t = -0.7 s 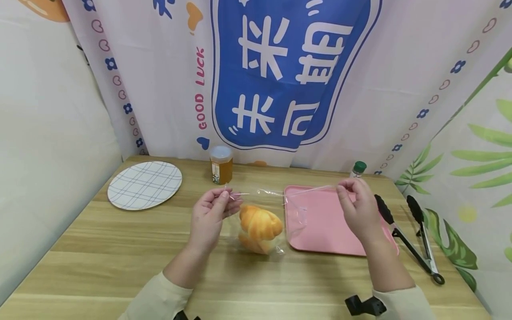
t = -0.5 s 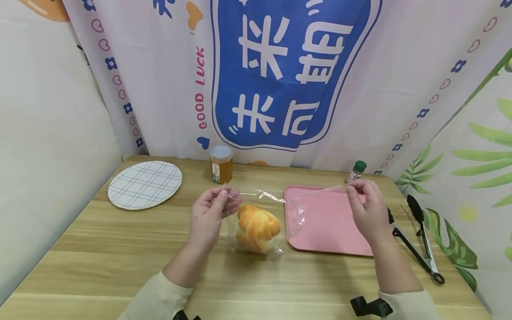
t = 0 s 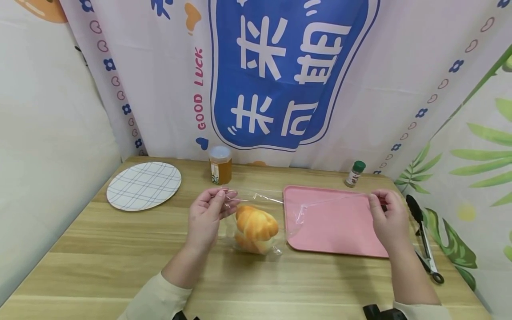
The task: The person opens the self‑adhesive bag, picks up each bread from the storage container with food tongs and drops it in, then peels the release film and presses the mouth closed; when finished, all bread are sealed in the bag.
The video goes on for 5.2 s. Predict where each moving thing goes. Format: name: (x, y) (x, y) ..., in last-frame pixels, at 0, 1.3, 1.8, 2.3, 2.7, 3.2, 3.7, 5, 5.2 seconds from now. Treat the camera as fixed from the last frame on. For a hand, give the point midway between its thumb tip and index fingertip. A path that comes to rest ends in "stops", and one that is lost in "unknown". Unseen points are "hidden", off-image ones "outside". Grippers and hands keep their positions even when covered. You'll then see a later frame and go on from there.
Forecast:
thin clear release film strip: (336, 199) (381, 251) (373, 282) (353, 286) stops
right hand: (364, 195) (382, 248) (392, 269) (391, 256) (303, 229) (294, 206) (288, 201) (296, 202) (299, 206)

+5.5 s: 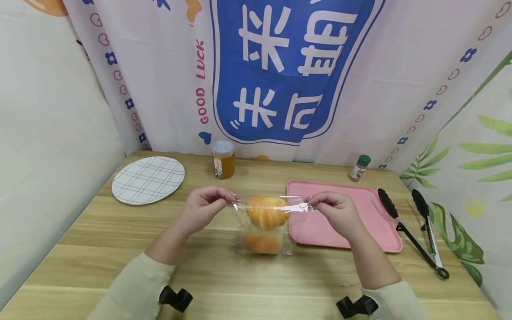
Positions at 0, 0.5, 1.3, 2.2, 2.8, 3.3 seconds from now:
left hand: (225, 201) (225, 200) (230, 202) (247, 200) (242, 199) (235, 194)
right hand: (305, 202) (305, 203) (302, 202) (250, 200) (289, 208) (283, 194)

